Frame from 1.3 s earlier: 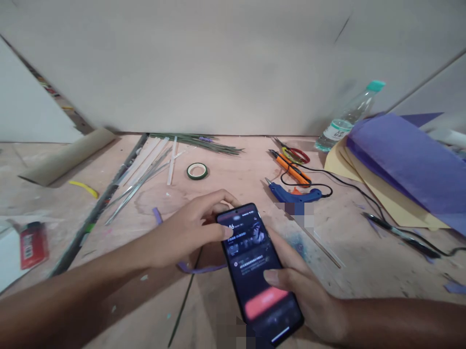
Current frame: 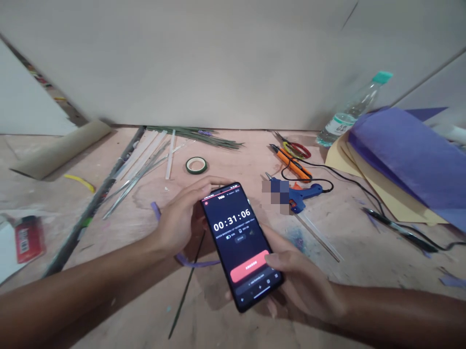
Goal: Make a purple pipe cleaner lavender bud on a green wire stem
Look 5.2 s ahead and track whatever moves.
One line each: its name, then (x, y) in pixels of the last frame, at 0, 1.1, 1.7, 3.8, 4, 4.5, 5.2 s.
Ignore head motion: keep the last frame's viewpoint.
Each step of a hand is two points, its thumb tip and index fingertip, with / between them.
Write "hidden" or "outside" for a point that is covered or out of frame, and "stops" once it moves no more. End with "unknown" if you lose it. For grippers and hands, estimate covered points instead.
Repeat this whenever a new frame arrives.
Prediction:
black smartphone: (241, 246) (240, 244) (246, 251) (88, 256) (105, 235) stops
blue hot glue gun: (295, 196) (295, 196) (295, 196) (286, 193) (286, 193) (280, 202) (287, 194)
purple pipe cleaner strip: (189, 264) (189, 264) (189, 264) (189, 264) (189, 264) (189, 264) (241, 241)
left hand: (219, 184)/(232, 186) (220, 187)/(230, 188) (225, 201)/(238, 189) (142, 184)/(128, 196) unknown
right hand: (260, 256)/(230, 234) (252, 240)/(228, 233) (256, 217)/(217, 264) (295, 201)/(282, 192) (289, 204)/(282, 191) (275, 209)/(271, 207) (278, 201)/(277, 203)

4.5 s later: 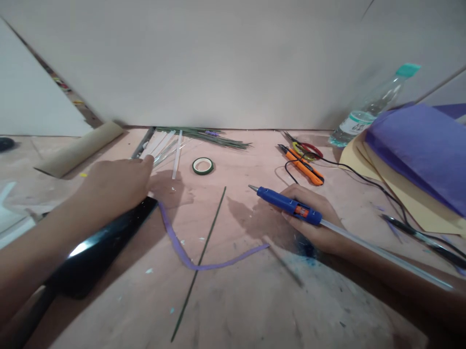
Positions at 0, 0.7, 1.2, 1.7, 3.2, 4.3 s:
blue hot glue gun: (290, 206) (296, 197) (305, 185) (303, 184) (300, 185) (298, 202)
purple pipe cleaner strip: (197, 268) (248, 250) (245, 270) (215, 268) stops
left hand: (164, 174)/(155, 180) (238, 250)/(262, 235) (244, 263)/(268, 224) (246, 264)/(266, 221) (245, 255)/(267, 217) (228, 205)/(230, 202)
right hand: (284, 212)/(279, 210) (287, 204)/(286, 206) (290, 195)/(287, 194) (290, 195)/(287, 194) (288, 195)/(286, 190) (294, 212)/(294, 215)

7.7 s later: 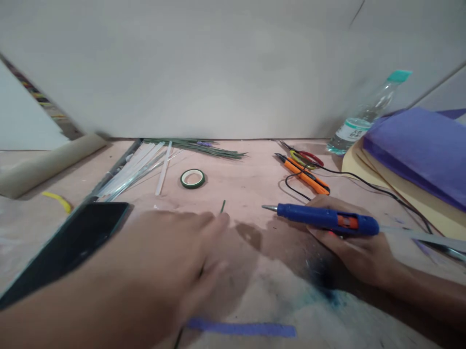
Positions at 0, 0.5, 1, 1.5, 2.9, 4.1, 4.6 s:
blue hot glue gun: (326, 219) (326, 209) (330, 206) (331, 205) (328, 205) (325, 206) (323, 205)
right hand: (308, 224)/(304, 224) (308, 216)/(305, 217) (308, 213)/(308, 210) (309, 212)/(308, 212) (308, 213)/(308, 215) (306, 214)/(302, 214) (303, 214)/(298, 211)

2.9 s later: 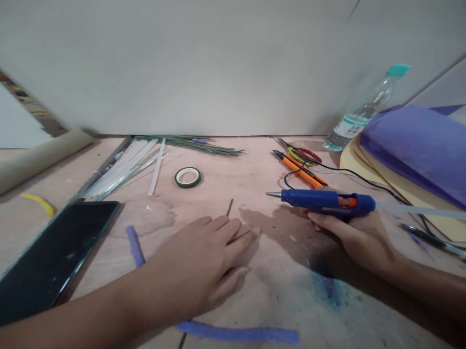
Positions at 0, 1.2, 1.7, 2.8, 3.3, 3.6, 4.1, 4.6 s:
left hand: (242, 267)/(259, 240) (242, 254)/(255, 242) (239, 248)/(243, 256) (245, 254)/(254, 247) (253, 253)/(258, 248) (236, 233)/(256, 226) (230, 227)/(239, 239) (233, 224)/(240, 236)
right hand: (308, 212)/(307, 213) (306, 213)/(301, 212) stops

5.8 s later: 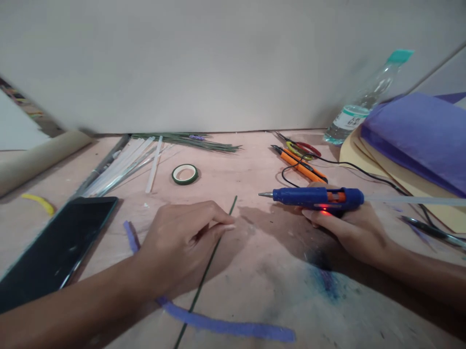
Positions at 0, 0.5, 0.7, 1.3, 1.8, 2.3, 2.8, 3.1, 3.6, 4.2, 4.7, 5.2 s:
blue hot glue gun: (317, 199) (317, 199) (317, 198) (317, 199) (317, 222) (310, 230) (310, 231) (310, 233) (309, 232) (314, 221) (314, 225) (337, 190)
green wire stem: (208, 269) (208, 269) (208, 269) (208, 269) (204, 263) (200, 263) (198, 266) stops
left hand: (227, 220)/(231, 230) (175, 175)/(161, 201) unknown
right hand: (303, 208)/(298, 207) (300, 209)/(298, 201) (301, 210)/(298, 205) (302, 211)/(296, 211) (306, 232)/(302, 230) (302, 232)/(304, 235) (302, 239)/(298, 237) (299, 239)/(302, 239) (298, 237)/(308, 240) (300, 228)/(318, 237) (304, 235)/(309, 233) (315, 198)/(307, 196)

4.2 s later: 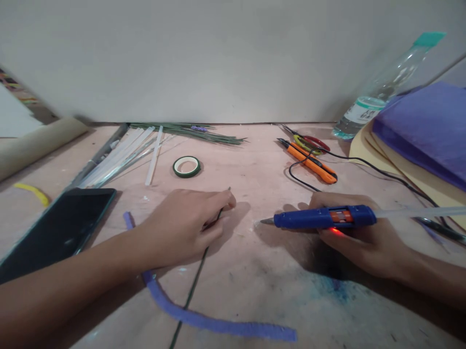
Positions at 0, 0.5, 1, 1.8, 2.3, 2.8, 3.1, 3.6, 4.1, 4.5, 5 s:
blue hot glue gun: (324, 218) (324, 222) (350, 186) (347, 184) (344, 184) (339, 187) (338, 196) (343, 189) (348, 184) (347, 181) (345, 184)
left hand: (217, 218)/(226, 217) (227, 220)/(235, 228) (238, 224)/(255, 223) (231, 219)/(264, 195) (228, 188)/(217, 192) (216, 184)/(221, 175) (244, 239)/(260, 198) (249, 255)/(271, 215) (244, 251)/(258, 235) (250, 247)/(244, 237) (254, 258)/(257, 232)
right hand: (309, 225)/(327, 235) (313, 232)/(317, 230) (325, 194)/(316, 191) (326, 195)/(319, 196) (324, 195)/(318, 195) (320, 198)/(317, 200) (315, 204)/(314, 207) (320, 198)/(315, 198) (322, 194)/(317, 192) stops

